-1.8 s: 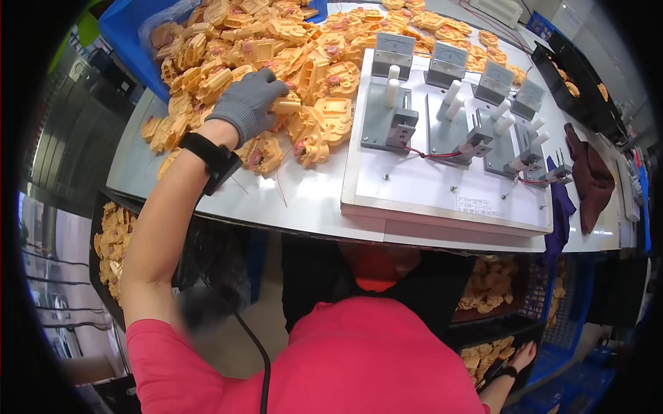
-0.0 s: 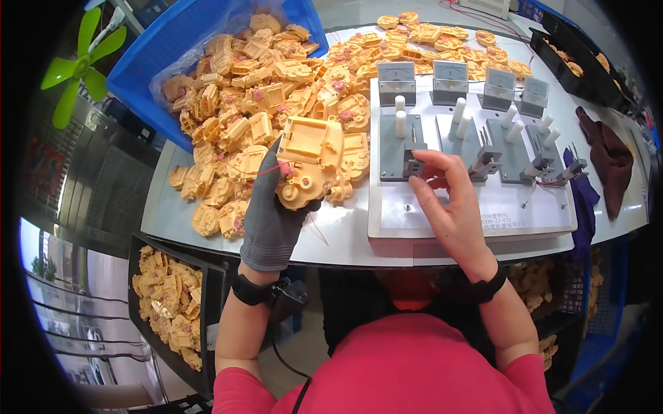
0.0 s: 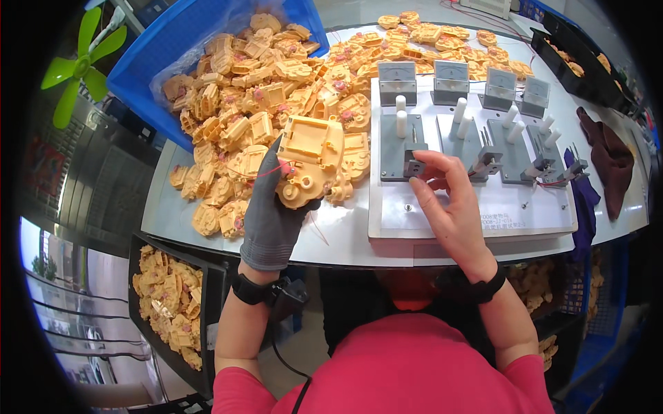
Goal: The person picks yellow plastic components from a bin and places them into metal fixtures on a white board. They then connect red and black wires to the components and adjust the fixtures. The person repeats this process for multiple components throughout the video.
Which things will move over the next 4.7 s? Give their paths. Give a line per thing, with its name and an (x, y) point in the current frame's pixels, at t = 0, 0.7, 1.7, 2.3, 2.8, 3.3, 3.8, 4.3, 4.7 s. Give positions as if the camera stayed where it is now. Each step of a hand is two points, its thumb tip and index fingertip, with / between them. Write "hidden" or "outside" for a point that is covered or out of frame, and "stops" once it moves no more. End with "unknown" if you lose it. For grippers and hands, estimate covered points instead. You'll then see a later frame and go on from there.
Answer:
yellow plastic gearbox with red wire: (310, 160) (332, 134) (397, 109) (399, 123) stops
yellow plastic gearbox with red wire: hidden hidden hidden hidden (285, 203) (302, 217) (291, 205) (301, 172) (316, 148)
left hand: (289, 171)/(290, 154) (303, 122)/(331, 127) (401, 104)/(387, 74) (409, 116)/(396, 89) (296, 229)/(287, 195) (307, 245)/(292, 215) (248, 220)/(280, 187) (263, 193)/(292, 172) (289, 179)/(303, 152)
right hand: (415, 186)/(418, 155) (410, 200)/(409, 174) (405, 203)/(406, 179) (412, 192)/(417, 167) (400, 202)/(405, 199) (406, 202)/(408, 198) (521, 169)/(527, 150) (498, 163)/(502, 145) (491, 172)/(495, 153)

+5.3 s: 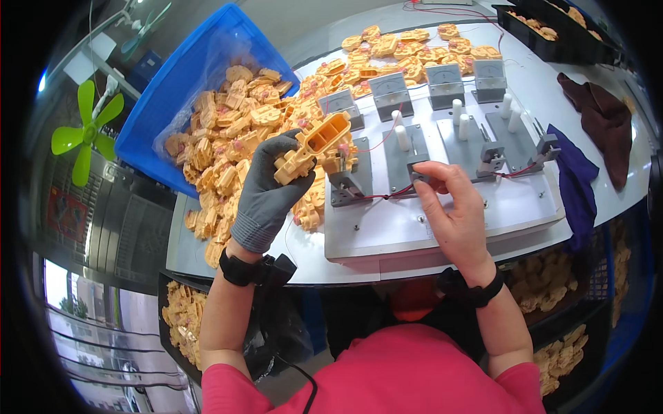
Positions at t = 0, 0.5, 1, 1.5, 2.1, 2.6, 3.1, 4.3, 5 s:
yellow plastic gearbox with red wire: (314, 147) (330, 126) (382, 114) (403, 148) (402, 135) stops
yellow plastic gearbox with red wire: (309, 210) (309, 210) (309, 210) (309, 210) (309, 210) (309, 210) (309, 210) (267, 189) (366, 93)
left hand: (310, 179)/(296, 146) (325, 154)/(316, 121) (363, 118)/(388, 108) (379, 156)/(427, 114) (285, 256)/(277, 233) (289, 248)/(300, 244) (313, 240)/(288, 217) (242, 209)/(269, 194) (345, 123)/(353, 102)
right hand: (419, 188)/(421, 168) (413, 193)/(416, 183) (408, 199)/(415, 189) (416, 190)/(423, 174) (421, 220)/(425, 214) (429, 226)/(431, 218) (437, 222)/(437, 216) (504, 161)/(509, 136) (486, 178)/(489, 156)

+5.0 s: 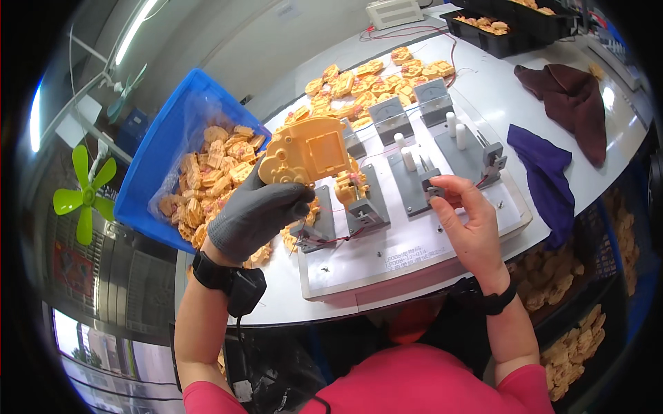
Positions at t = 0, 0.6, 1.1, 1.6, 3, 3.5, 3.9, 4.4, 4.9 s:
yellow plastic gearbox with red wire: (306, 152) (338, 134) (388, 136) (410, 161) (404, 156) stops
left hand: (289, 185)/(299, 161) (312, 158)/(330, 145) (364, 143)/(387, 135) (397, 164)/(424, 146) unknown
right hand: (435, 203)/(435, 181) (434, 203)/(434, 183) (427, 209)/(434, 198) (430, 206)/(436, 197) (264, 281)/(259, 270) (271, 275)/(268, 266) (273, 268)/(271, 262) (274, 263)/(272, 260) (273, 258)/(272, 258)

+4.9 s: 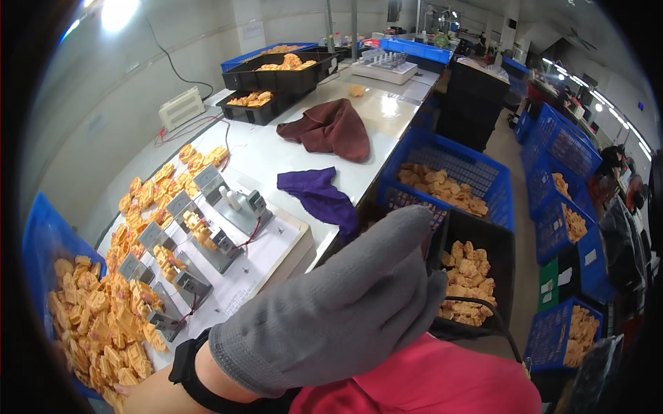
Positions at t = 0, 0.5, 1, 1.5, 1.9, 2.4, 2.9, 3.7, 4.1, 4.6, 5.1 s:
left hand: (376, 289)/(405, 276) (373, 288)/(402, 273) (82, 330)/(60, 299) (179, 385)/(168, 375) (199, 386)/(182, 374) (193, 387)/(180, 375) (193, 378)/(184, 370) (188, 383)/(181, 369) (188, 382)/(181, 368) (189, 376)/(182, 364) (189, 382)/(182, 367)
right hand: (151, 349)/(152, 355) (132, 350)/(136, 360) (220, 238)/(216, 245) (262, 265)/(256, 259) (258, 273)/(251, 268) (251, 272)/(247, 271) (258, 267)/(254, 264) unknown

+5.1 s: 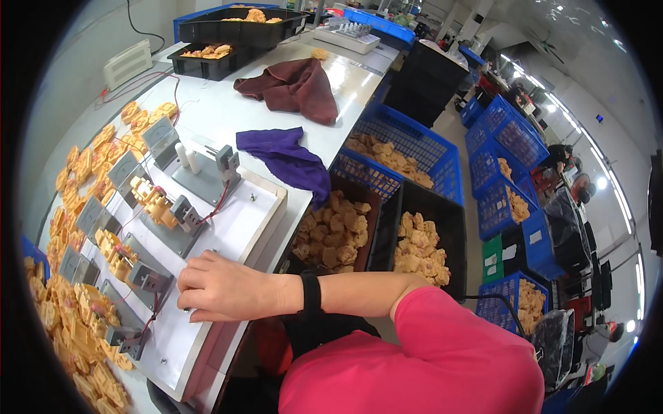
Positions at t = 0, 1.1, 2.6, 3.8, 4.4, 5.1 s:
left hand: (168, 399)/(154, 381) (175, 387)/(158, 376) (173, 357)/(165, 355) (174, 375)/(164, 370) (181, 364)/(170, 361) (177, 351)/(174, 347)
right hand: (198, 320)/(191, 308) (203, 302)/(196, 298) (201, 296)/(197, 292) (193, 313)/(189, 303) (209, 296)/(200, 289) (235, 227)/(233, 225)

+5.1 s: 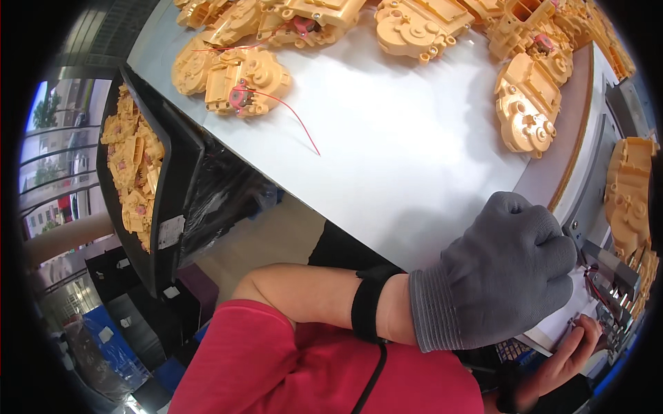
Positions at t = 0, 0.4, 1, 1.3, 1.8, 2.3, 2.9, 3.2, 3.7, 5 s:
left hand: (543, 295)/(545, 283) (543, 300)/(548, 290) (542, 304)/(548, 295) (515, 298)/(537, 293) (501, 284)/(528, 283) (489, 260)/(509, 257) (492, 245)/(507, 239) (509, 222)/(516, 214) (514, 243)/(527, 234) (493, 272)/(517, 271)
right hand: (581, 331)/(582, 320) (581, 332)/(581, 320) (584, 330)/(584, 318) (569, 330)/(573, 321) (554, 322)/(565, 316) (551, 312)/(566, 307) (559, 305)/(568, 304) (570, 304)/(572, 299) (566, 305)/(571, 303) (543, 316)/(562, 312)

